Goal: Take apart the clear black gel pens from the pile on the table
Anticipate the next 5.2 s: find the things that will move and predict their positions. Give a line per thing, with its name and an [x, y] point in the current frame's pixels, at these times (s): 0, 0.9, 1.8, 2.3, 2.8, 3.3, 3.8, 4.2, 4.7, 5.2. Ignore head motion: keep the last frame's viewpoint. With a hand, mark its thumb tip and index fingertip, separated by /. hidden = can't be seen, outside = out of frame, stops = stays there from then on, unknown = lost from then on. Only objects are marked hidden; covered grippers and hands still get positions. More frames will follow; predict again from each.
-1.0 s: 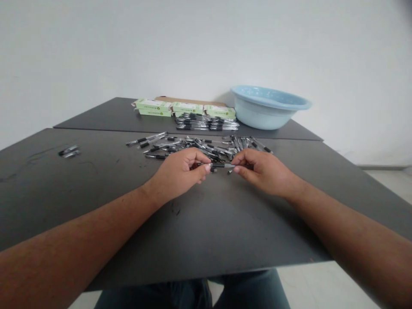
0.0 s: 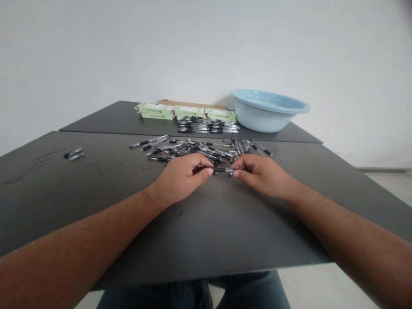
clear black gel pen: [221, 170] [220, 172] [218, 173] [229, 136] [196, 119] [194, 120] hidden hidden hidden hidden
left hand: [210, 171]/[211, 169] [213, 174]/[214, 169] [213, 176]/[215, 171] [208, 169]/[210, 158] [207, 172]/[213, 162] [208, 174]/[214, 168] [208, 173]/[215, 167] [209, 174]/[216, 167] [209, 174]/[216, 167] [210, 176]/[217, 172]
right hand: [235, 174]/[234, 173] [234, 176]/[231, 176] [232, 177]/[228, 178] [238, 140]/[235, 141] [200, 123]/[201, 119] [202, 121]/[200, 121] [199, 136]/[195, 137] [191, 142]/[189, 140] [194, 137]/[194, 138] [245, 160]/[241, 159]

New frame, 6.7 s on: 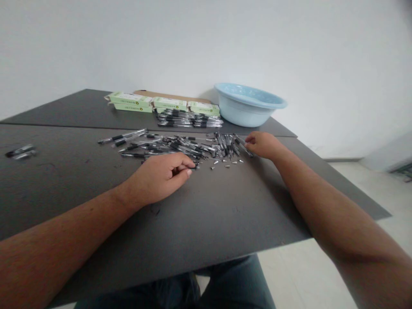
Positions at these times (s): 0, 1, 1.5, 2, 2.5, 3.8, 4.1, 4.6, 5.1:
clear pen barrel with black grip: [243, 143] [239, 132] [238, 135] [230, 141] [207, 160] [222, 146] [218, 156] [212, 163] [220, 151]
gel pen ink refill: hidden hidden hidden hidden hidden [183, 141] [183, 153] [182, 149] [191, 148]
left hand: [189, 172]/[191, 168] [165, 150]/[169, 147] [160, 152]/[165, 150] [174, 162]/[179, 155] [177, 170]/[184, 167] [180, 156]/[184, 151] [193, 163]/[196, 156] [190, 157]/[190, 158] [181, 155]/[186, 156]
right hand: [248, 146]/[247, 143] [246, 144]/[242, 142] [245, 146]/[241, 143] [236, 151]/[231, 146] [205, 164]/[207, 164] [219, 153]/[222, 158] [211, 163]/[215, 167] [205, 171]/[209, 176] [222, 154]/[213, 154]

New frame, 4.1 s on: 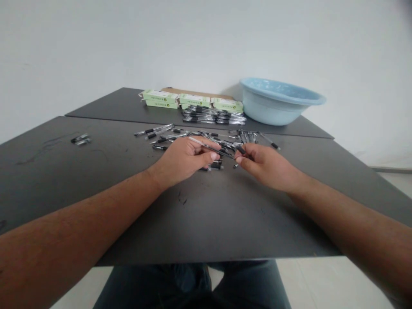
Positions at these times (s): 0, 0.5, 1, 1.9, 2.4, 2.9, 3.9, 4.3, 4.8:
clear pen barrel with black grip: [243, 152] [237, 159] [246, 148] [248, 145] [246, 146] [246, 146] [235, 156] stops
gel pen ink refill: [210, 147] [210, 143] [217, 142] [221, 146] [221, 147] [221, 147] hidden hidden hidden
left hand: [219, 157]/[222, 151] [218, 151]/[217, 152] [208, 149]/[211, 150] [206, 150]/[209, 150] [207, 151]/[209, 150] [206, 150]/[209, 150] [213, 159]/[216, 153] [216, 166]/[222, 139] [208, 156]/[207, 156]
right hand: [237, 159]/[240, 164] [230, 166]/[234, 172] [249, 151]/[238, 150] [253, 149]/[246, 145] [252, 149]/[246, 145] [253, 149]/[246, 146] [242, 159]/[238, 155] [239, 162]/[235, 160] [243, 159]/[240, 156]

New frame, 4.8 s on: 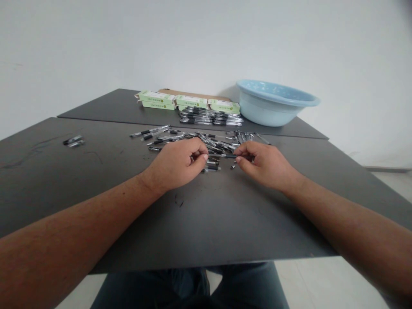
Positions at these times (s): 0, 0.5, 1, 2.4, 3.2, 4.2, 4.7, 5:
clear pen barrel with black grip: [234, 156] [230, 160] stops
left hand: [204, 157]/[204, 157] [206, 162]/[207, 163] stops
right hand: [240, 160]/[236, 157] [237, 164]/[232, 160] [237, 163]/[230, 162] [237, 165]/[234, 160] [236, 164]/[233, 165] [236, 165]/[232, 165] [237, 168]/[233, 164] [236, 167]/[232, 161]

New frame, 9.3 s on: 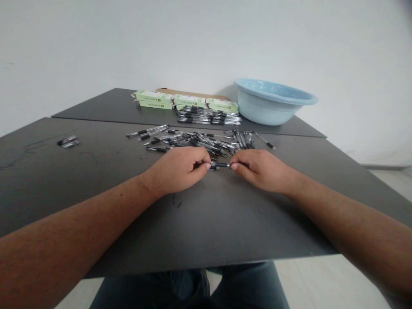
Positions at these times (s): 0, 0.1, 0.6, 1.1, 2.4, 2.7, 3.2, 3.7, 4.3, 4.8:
clear pen barrel with black grip: [227, 165] [227, 165] [227, 166] [227, 166] [226, 166] [226, 167] [225, 168] [239, 158] [237, 158] [232, 163]
left hand: [206, 166]/[207, 167] [206, 166]/[207, 166] [206, 166]/[207, 167] [205, 166]/[207, 168] [205, 167]/[207, 168] [206, 167]/[206, 168] [208, 168]/[207, 169] [206, 166]/[209, 164] [206, 164]/[208, 164] [219, 174]/[224, 171]
right hand: [234, 168]/[231, 169] [233, 167]/[229, 169] [233, 169]/[232, 168] [233, 168]/[229, 170] [232, 168]/[228, 170] [231, 169]/[229, 171] [231, 169]/[226, 172] [236, 166]/[231, 160] [234, 164]/[232, 162] [228, 171]/[227, 170]

